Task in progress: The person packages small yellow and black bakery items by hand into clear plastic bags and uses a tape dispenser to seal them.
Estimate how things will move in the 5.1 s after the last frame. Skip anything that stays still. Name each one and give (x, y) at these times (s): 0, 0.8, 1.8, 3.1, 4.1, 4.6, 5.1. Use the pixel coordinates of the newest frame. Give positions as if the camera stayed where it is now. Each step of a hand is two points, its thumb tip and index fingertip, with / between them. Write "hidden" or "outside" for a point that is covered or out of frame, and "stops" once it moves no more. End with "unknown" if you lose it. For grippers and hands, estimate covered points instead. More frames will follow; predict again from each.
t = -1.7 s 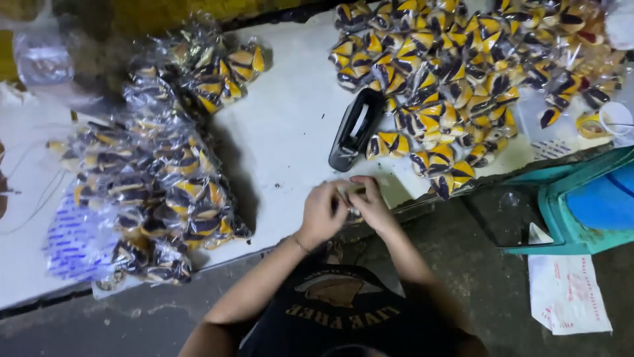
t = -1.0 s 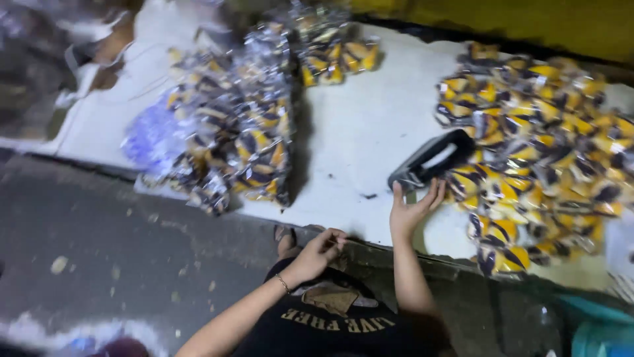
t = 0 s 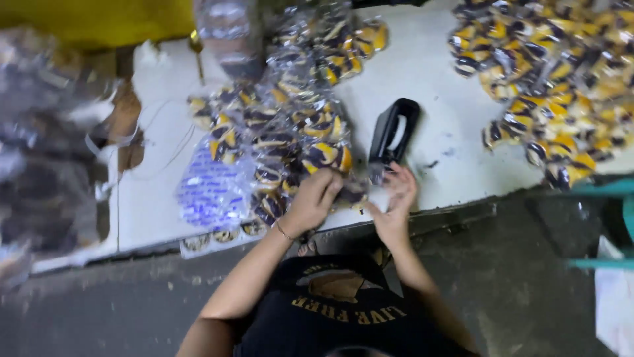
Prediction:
bagged yellow and black pastry: (347, 192) (379, 258) (415, 253) (402, 218) (463, 97) stops
bagged yellow and black pastry: hidden hidden hidden hidden (356, 192) (369, 238) (420, 239)
left hand: (340, 183)/(341, 189) (388, 266)/(385, 248) (411, 248)/(415, 246) (412, 214)/(411, 216) (351, 192)/(340, 150) (379, 219)/(377, 230) (397, 249)/(399, 245)
right hand: (362, 198)/(408, 168) (381, 250)/(383, 245) (426, 247)/(424, 244) (412, 203)/(412, 183) (350, 201)/(357, 197) (359, 245)/(359, 241) (402, 243)/(394, 239)

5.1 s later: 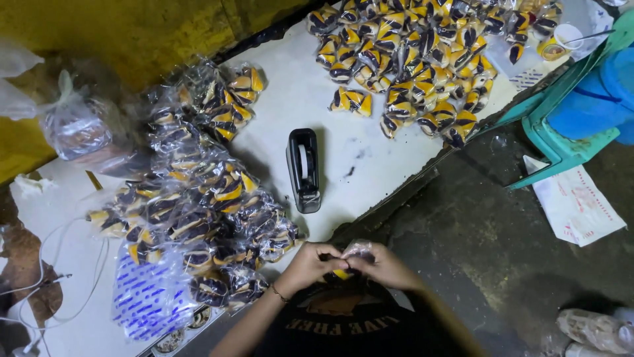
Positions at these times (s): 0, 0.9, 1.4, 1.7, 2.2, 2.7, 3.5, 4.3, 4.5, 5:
bagged yellow and black pastry: (347, 264) (363, 256) (358, 250) (345, 246) (346, 232) (366, 192) (372, 131) stops
bagged yellow and black pastry: hidden hidden hidden hidden hidden hidden (283, 264) (354, 258) (355, 257) (362, 258)
left hand: (347, 268)/(348, 262) (360, 255)/(354, 252) (342, 250)/(331, 238) (327, 246)/(314, 238) (343, 228)/(342, 229) (227, 240)/(220, 226) (271, 234)/(275, 250) (356, 252)/(354, 246) (358, 250)/(341, 233) (350, 250)/(342, 250)
right hand: (347, 261)/(340, 259) (364, 249)/(364, 249) (328, 214)/(329, 185) (301, 197)/(303, 194) (341, 222)/(341, 197) (369, 195)/(373, 177) (277, 267)/(284, 262) (361, 243)/(357, 232) (358, 251)/(355, 240) (352, 248)/(363, 252)

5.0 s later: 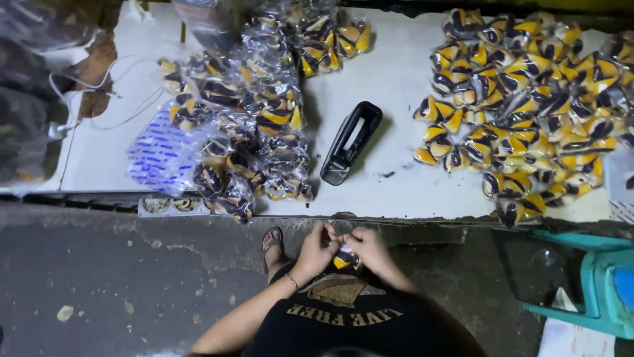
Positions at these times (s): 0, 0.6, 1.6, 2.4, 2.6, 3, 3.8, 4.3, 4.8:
bagged yellow and black pastry: (345, 255) (330, 216) (428, 150) (461, 125) stops
bagged yellow and black pastry: hidden hidden (229, 145) (333, 225) (357, 240) (351, 251) (358, 259) (351, 261) (336, 237)
left hand: (340, 239)/(334, 234) (318, 204)/(314, 195) (212, 152)/(231, 125) (328, 195)/(333, 201) (350, 209)/(352, 216) (361, 237)/(367, 238) (362, 254)/(366, 254) (352, 255)/(349, 253) (325, 220)/(319, 214)
right hand: (343, 240)/(350, 250) (340, 188)/(339, 184) (409, 151)/(429, 146) (347, 214)/(346, 211) (388, 230)/(363, 223) (359, 253)/(358, 243) (359, 260)/(366, 243) (355, 254)/(355, 254) (341, 178)/(356, 164)

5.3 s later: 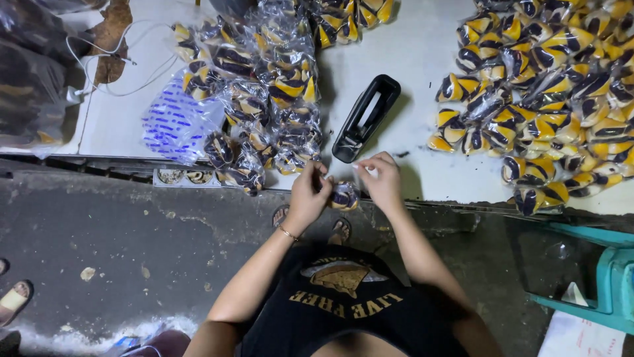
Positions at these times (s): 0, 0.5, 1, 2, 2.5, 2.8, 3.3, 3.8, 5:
bagged yellow and black pastry: (343, 195) (344, 198) (454, 136) (403, 47) stops
bagged yellow and black pastry: hidden hidden hidden (297, 206) (316, 218) (310, 224) (318, 232) (326, 210) (372, 207)
left hand: (331, 179)/(324, 173) (323, 177)/(325, 175) (200, 148)/(210, 138) (323, 200)/(324, 203) (311, 219)/(316, 218) (314, 223)/(321, 223) (319, 224)/(319, 226) (318, 200)/(323, 184) (290, 190)/(281, 168)
right hand: (356, 168)/(359, 166) (333, 196)/(333, 191) (466, 125)/(478, 122) (305, 212)/(304, 209) (336, 214)/(338, 204) (315, 226)/(327, 220) (328, 228)/(329, 224) (358, 146)/(363, 147) (370, 216)/(376, 191)

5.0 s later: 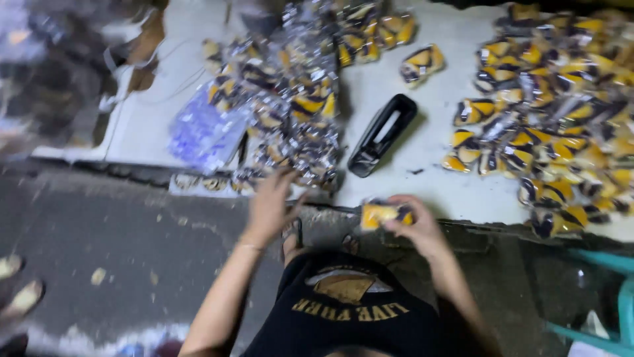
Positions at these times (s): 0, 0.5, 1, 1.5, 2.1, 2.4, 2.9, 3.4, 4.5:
bagged yellow and black pastry: (258, 181) (307, 198) (331, 186) (338, 203) (347, 230) (368, 234) (362, 245) (352, 218) (375, 207)
left hand: (306, 194)/(299, 171) (279, 194)/(287, 196) (319, 162)/(312, 148) (332, 172)/(330, 171) (357, 229)/(356, 219) (372, 229)/(377, 230) (367, 241)/(364, 236) (345, 197)/(342, 184) (355, 175)/(360, 160)
right hand: (384, 224)/(391, 199) (301, 218)/(312, 168) (367, 163)/(348, 171) (349, 194)/(350, 187) (354, 219)/(353, 216) (378, 221)/(391, 204) (372, 238)/(371, 236) (363, 169)/(390, 154) (370, 217)/(380, 199)

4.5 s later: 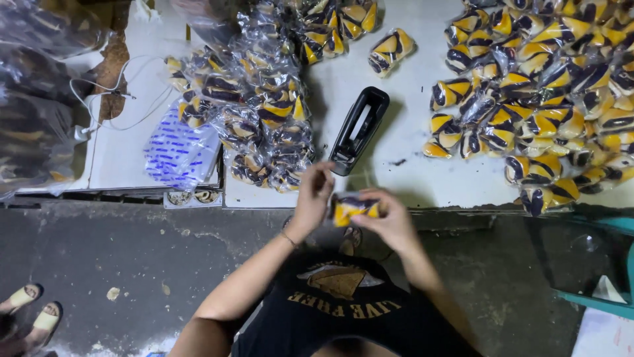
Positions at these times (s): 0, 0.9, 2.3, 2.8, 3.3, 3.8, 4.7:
bagged yellow and black pastry: (357, 209) (454, 120) stops
bagged yellow and black pastry: hidden (294, 184) (310, 233) (324, 213) (363, 202) (419, 128) (396, 100)
bagged yellow and black pastry: hidden hidden (293, 172) (293, 172) (293, 172) (286, 173) (285, 225)
left hand: (331, 181)/(334, 165) (288, 149)/(284, 136) (311, 221)/(308, 210) (317, 197)/(316, 187) (359, 219)/(350, 219) (270, 167)/(256, 158) (286, 189)/(288, 194)
right hand: (351, 221)/(360, 201) (286, 179)/(289, 176) (320, 222)/(321, 236) (332, 164)/(337, 163) (371, 193)/(367, 173) (391, 164)/(405, 158) (278, 221)/(301, 184)

